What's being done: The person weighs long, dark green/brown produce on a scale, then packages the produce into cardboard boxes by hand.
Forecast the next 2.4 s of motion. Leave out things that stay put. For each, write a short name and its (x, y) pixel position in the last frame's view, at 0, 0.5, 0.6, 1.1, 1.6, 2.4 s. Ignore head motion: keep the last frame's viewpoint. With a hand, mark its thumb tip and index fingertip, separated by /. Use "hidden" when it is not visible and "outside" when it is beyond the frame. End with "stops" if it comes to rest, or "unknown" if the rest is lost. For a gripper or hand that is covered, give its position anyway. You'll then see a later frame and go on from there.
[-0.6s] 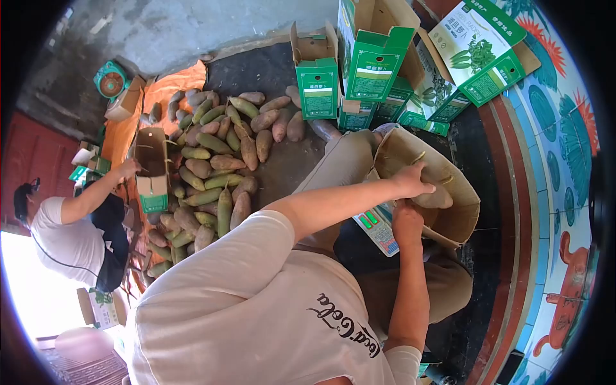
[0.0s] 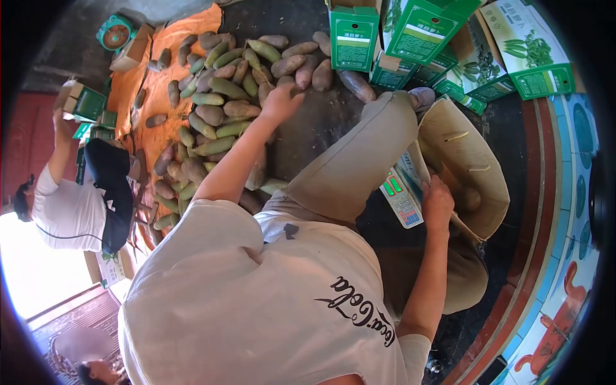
long brown radish: (257, 170) (258, 157) (258, 158) (260, 157) (271, 168) (328, 98)
left hand: (303, 97)/(296, 87) (261, 172)/(249, 159) (261, 172)/(247, 160) (266, 178)/(249, 160) (268, 184)/(261, 167) (316, 105)/(304, 93)

